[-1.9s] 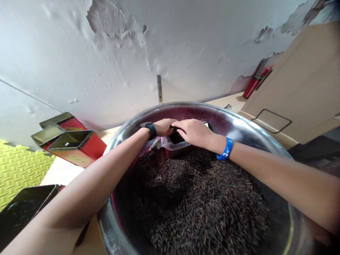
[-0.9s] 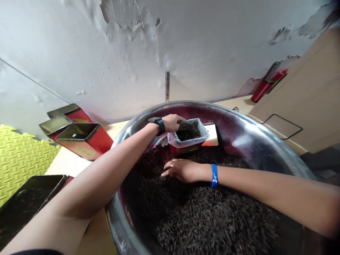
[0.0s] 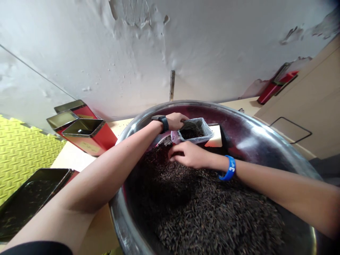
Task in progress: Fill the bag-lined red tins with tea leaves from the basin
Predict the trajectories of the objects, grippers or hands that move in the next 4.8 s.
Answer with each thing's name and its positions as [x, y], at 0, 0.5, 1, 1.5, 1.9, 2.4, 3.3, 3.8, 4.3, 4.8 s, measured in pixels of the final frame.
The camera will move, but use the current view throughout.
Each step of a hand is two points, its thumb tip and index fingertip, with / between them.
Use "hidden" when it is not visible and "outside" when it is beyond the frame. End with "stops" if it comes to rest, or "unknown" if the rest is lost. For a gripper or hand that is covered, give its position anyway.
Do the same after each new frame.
bag-lined red tin: [192, 135] [190, 139] [191, 139] [191, 139] [190, 140] [190, 141] stops
left hand: [183, 125]/[191, 124] [188, 118]/[191, 118] [193, 124]/[193, 124] [192, 124]/[191, 124] [192, 125]/[192, 125] [193, 124]/[193, 125] [191, 124]/[191, 124] stops
right hand: [174, 159]/[169, 161] [199, 120]/[196, 121] [197, 120]/[195, 121] [198, 123]/[195, 123] [199, 125]/[194, 126] [198, 127]/[195, 129] [198, 126]/[193, 127] [198, 127]/[194, 129] stops

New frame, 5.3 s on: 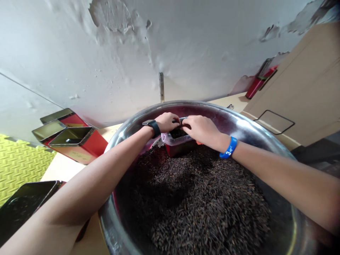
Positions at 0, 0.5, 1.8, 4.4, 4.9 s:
bag-lined red tin: [180, 141] [181, 136] [179, 137] [173, 129] [173, 129]
left hand: [179, 125]/[180, 125] [178, 125]/[179, 127] [174, 126]/[178, 127] [162, 119]/[169, 119] [162, 119]/[169, 119]
right hand: [184, 126]/[182, 126] [173, 175]/[164, 162] [146, 179]/[145, 173] unknown

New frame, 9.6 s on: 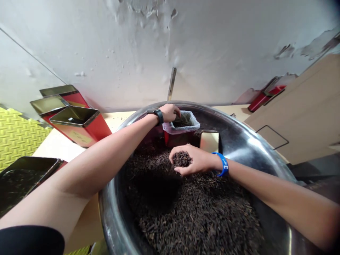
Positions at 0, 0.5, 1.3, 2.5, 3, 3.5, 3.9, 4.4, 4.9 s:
left hand: [174, 115]/[180, 117] [177, 116]/[184, 107] [177, 116]/[183, 111] [181, 114]/[181, 114] stops
right hand: [178, 172]/[173, 166] [187, 169]/[172, 152] [194, 152]/[186, 147] unknown

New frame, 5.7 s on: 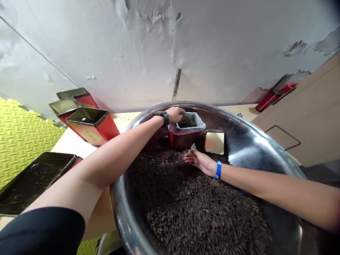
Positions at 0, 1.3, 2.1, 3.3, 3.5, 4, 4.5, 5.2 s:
bag-lined red tin: [186, 130] [186, 133] [188, 132] [187, 132] [188, 137] [193, 139] stops
handful of dark tea leaves: hidden hidden [177, 188] [192, 149] [201, 136] [203, 133] hidden hidden
left hand: [181, 116]/[186, 115] [183, 104]/[183, 114] [189, 110]/[180, 120] [189, 116]/[184, 119] [194, 123]/[192, 122] [197, 125]/[196, 126] [203, 121]/[191, 127] [195, 119]/[194, 122]
right hand: [190, 150]/[185, 156] [183, 106]/[183, 112] [174, 205]/[173, 183] [185, 154]/[186, 153] [194, 139]/[195, 139] [199, 135]/[197, 128] [202, 136]/[197, 139] [204, 134]/[196, 133]

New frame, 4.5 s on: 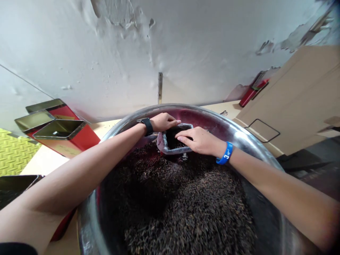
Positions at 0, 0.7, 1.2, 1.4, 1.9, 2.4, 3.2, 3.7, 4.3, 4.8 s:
left hand: [182, 122]/[173, 130] [176, 122]/[176, 124] [190, 130]/[195, 123] [192, 137]/[198, 123] [191, 127]/[195, 113] [193, 118]/[197, 111] [187, 113]/[191, 106] [210, 149]/[224, 137] [189, 122]/[193, 117] [175, 121]/[177, 121]
right hand: [180, 138]/[178, 142] [182, 136]/[175, 136] [181, 137]/[179, 137] [183, 138]/[182, 140] [183, 136]/[180, 133] [185, 134]/[182, 128] [184, 137]/[177, 127] [184, 137]/[178, 125] [186, 135]/[181, 125] [170, 184]/[167, 168]

